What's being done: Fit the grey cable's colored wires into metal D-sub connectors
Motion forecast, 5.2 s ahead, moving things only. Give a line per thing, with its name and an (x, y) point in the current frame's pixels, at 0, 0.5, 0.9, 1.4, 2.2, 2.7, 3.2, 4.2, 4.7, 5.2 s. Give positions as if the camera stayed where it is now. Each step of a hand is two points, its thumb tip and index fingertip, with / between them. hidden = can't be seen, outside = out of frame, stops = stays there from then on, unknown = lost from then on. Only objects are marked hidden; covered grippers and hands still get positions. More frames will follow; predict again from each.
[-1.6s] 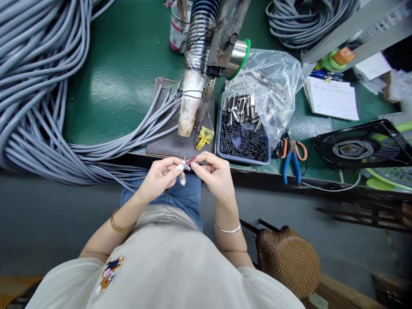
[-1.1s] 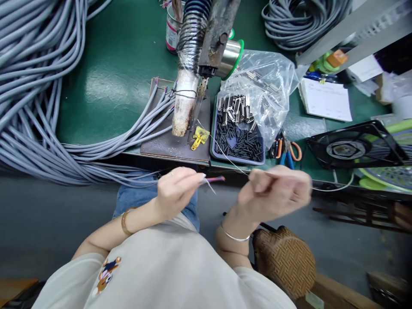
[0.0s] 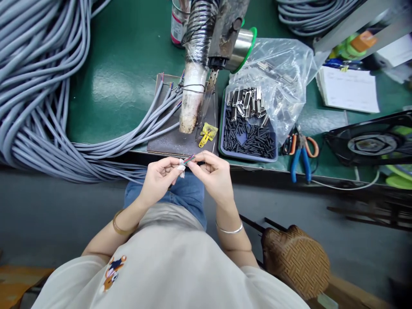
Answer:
grey cable with colored wires: (183, 162) (187, 163) (181, 158) (183, 162) (182, 162) (185, 163) (188, 167) (190, 172) stops
left hand: (188, 166)/(186, 167) (186, 168)/(191, 165) (186, 159)/(184, 168) (189, 163)/(186, 170) (187, 163)/(185, 168) (191, 166)/(185, 167) (192, 169)/(190, 171) (191, 174)/(192, 175) stops
right hand: (188, 162)/(188, 167) (195, 163)/(191, 166) (196, 161)/(194, 157) (191, 160)/(192, 163) (194, 161)/(194, 168) (191, 161)/(190, 163) (192, 163)/(193, 168) (195, 166)/(191, 166) (197, 171)/(194, 171) (198, 171)/(194, 171)

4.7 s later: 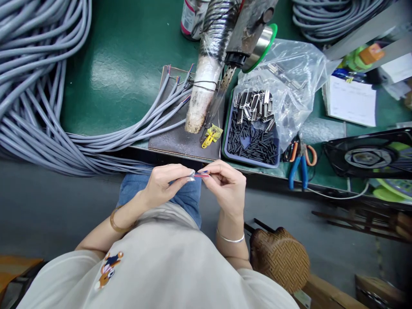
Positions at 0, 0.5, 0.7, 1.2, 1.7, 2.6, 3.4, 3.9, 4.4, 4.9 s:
grey cable with colored wires: (194, 175) (193, 173) (194, 173) (197, 175) (194, 172) (191, 174) (188, 170) (208, 199) (165, 162) (170, 162)
left hand: (191, 178)/(196, 177) (192, 176)/(195, 176) (192, 176)/(197, 176) (199, 178)/(193, 183) (195, 172)/(196, 176) (193, 175)/(189, 180) (189, 171)/(188, 175) (208, 199)/(202, 205) (169, 165)/(163, 167) (174, 164)/(168, 166)
right hand: (200, 173)/(196, 173) (201, 173)/(197, 172) (201, 173)/(197, 173) (201, 172)/(199, 175) (199, 168)/(197, 170) (221, 164)/(213, 176) (282, 193)/(259, 171) (263, 178)/(267, 187) (244, 115)/(242, 115) (267, 123)/(275, 129)

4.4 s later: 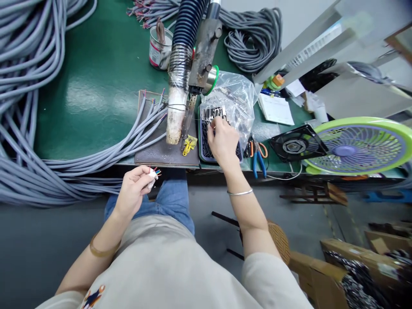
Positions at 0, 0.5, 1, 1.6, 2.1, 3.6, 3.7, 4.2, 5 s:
grey cable with colored wires: (154, 173) (159, 172) (178, 169) (176, 162) (180, 156) stops
metal D-sub connector: hidden (227, 132) (192, 166) (185, 158) (189, 153) (189, 153) (189, 153) (189, 152) (187, 154)
left hand: (158, 175)/(153, 178) (163, 174)/(157, 176) (182, 171)/(179, 173) (180, 163)/(178, 169) (184, 155)/(180, 161) (182, 157)/(180, 161) (182, 156)/(180, 160) (182, 155)/(181, 159) (182, 159)/(182, 162)
right hand: (211, 127)/(210, 127) (227, 132)/(233, 135) (199, 160)/(201, 163) (192, 164)/(190, 167) (192, 159)/(193, 164) (190, 159)/(193, 164) (190, 159)/(193, 164) (188, 158)/(190, 161) (191, 160)/(191, 162)

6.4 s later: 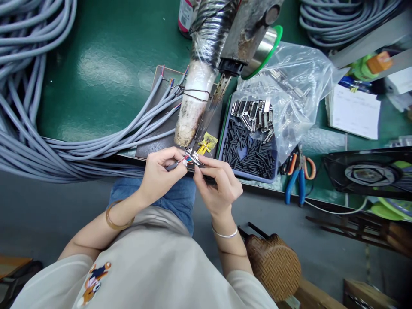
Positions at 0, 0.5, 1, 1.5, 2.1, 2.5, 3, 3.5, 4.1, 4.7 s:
grey cable with colored wires: (185, 161) (185, 160) (185, 158) (184, 160) (183, 172) (183, 161) (184, 156) (182, 156) (183, 157) (184, 159)
metal D-sub connector: (194, 159) (193, 158) (195, 157) (193, 158) (191, 167) (192, 158) (197, 158) (198, 159) (195, 156) (194, 157)
left hand: (187, 164)/(186, 168) (187, 164)/(185, 168) (187, 160)/(186, 166) (188, 162)/(186, 167) (187, 173)/(184, 177) (186, 164)/(185, 167) (187, 160)/(186, 163) (187, 159)/(181, 163) (190, 160)/(185, 164) (191, 162)/(185, 166)
right hand: (196, 167)/(196, 173) (196, 166)/(197, 172) (194, 163)/(195, 168) (200, 167)/(198, 168) (198, 175)/(197, 178) (198, 171)/(198, 175) (199, 165)/(199, 172) (198, 165)/(199, 172) (198, 163)/(197, 167) (196, 167)/(197, 174)

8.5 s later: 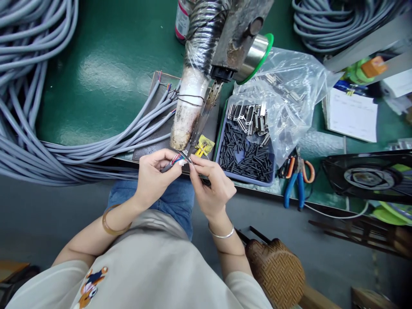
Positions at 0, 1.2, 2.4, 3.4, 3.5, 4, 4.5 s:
grey cable with colored wires: (178, 160) (178, 158) (181, 177) (181, 191) stops
metal D-sub connector: (187, 158) (188, 159) (190, 171) (192, 188) stops
left hand: (186, 163)/(182, 164) (185, 159)/(181, 163) (187, 179)/(184, 182) (178, 200)/(184, 202) (179, 200)/(186, 202) (186, 196)/(181, 194) (188, 196)/(183, 192)
right hand: (191, 167)/(189, 170) (188, 165)/(189, 172) (196, 174)/(197, 179) (202, 192)/(204, 197) (197, 191)/(200, 197) (196, 188)/(198, 191) (202, 198)/(196, 188)

